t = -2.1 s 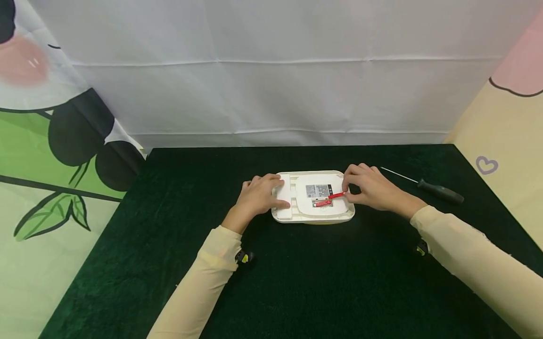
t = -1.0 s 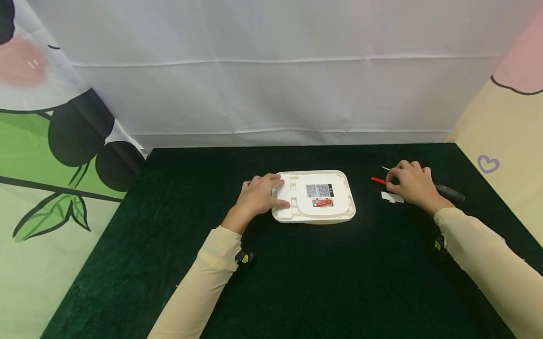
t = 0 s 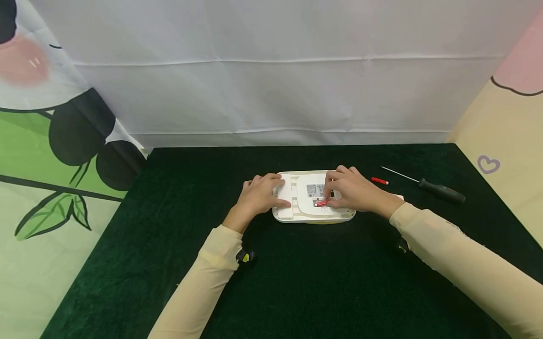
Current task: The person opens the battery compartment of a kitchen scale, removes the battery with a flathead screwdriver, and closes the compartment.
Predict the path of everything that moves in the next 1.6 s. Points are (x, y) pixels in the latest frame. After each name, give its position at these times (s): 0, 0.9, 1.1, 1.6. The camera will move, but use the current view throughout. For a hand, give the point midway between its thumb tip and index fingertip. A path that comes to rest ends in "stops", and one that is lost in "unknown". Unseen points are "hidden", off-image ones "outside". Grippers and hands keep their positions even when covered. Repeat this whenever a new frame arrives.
red battery: (322, 202) (324, 201) (330, 193) (370, 178)
right hand: (319, 202) (320, 204) (326, 195) (365, 182)

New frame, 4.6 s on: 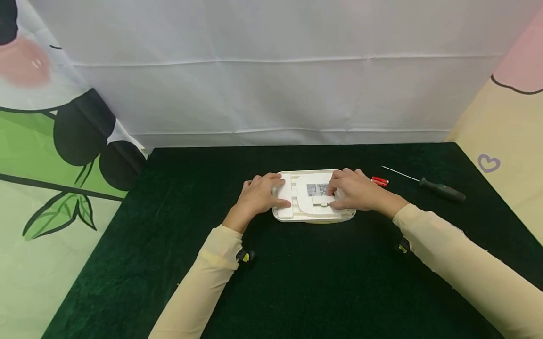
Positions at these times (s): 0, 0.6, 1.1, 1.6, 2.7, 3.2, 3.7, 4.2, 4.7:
right hand: (322, 201) (321, 204) (315, 208) (316, 209) (352, 190) (343, 192) (344, 192) (350, 190) (351, 183)

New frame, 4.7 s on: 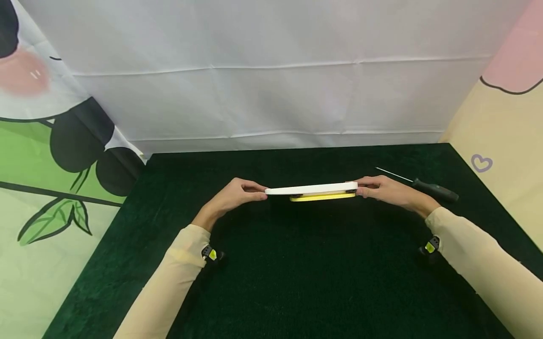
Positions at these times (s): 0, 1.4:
yellow and white kitchen scale: (311, 191) (307, 175)
left hand: (259, 194) (260, 180)
right hand: (344, 188) (337, 179)

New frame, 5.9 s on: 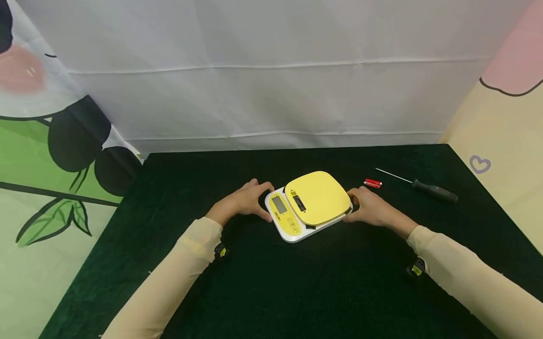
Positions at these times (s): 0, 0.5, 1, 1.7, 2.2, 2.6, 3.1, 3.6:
left hand: (267, 205) (268, 215) (271, 215) (273, 217) (277, 225) (276, 227) (271, 208) (273, 209)
right hand: (337, 207) (338, 201) (338, 205) (333, 203) (331, 197) (331, 196) (330, 212) (330, 210)

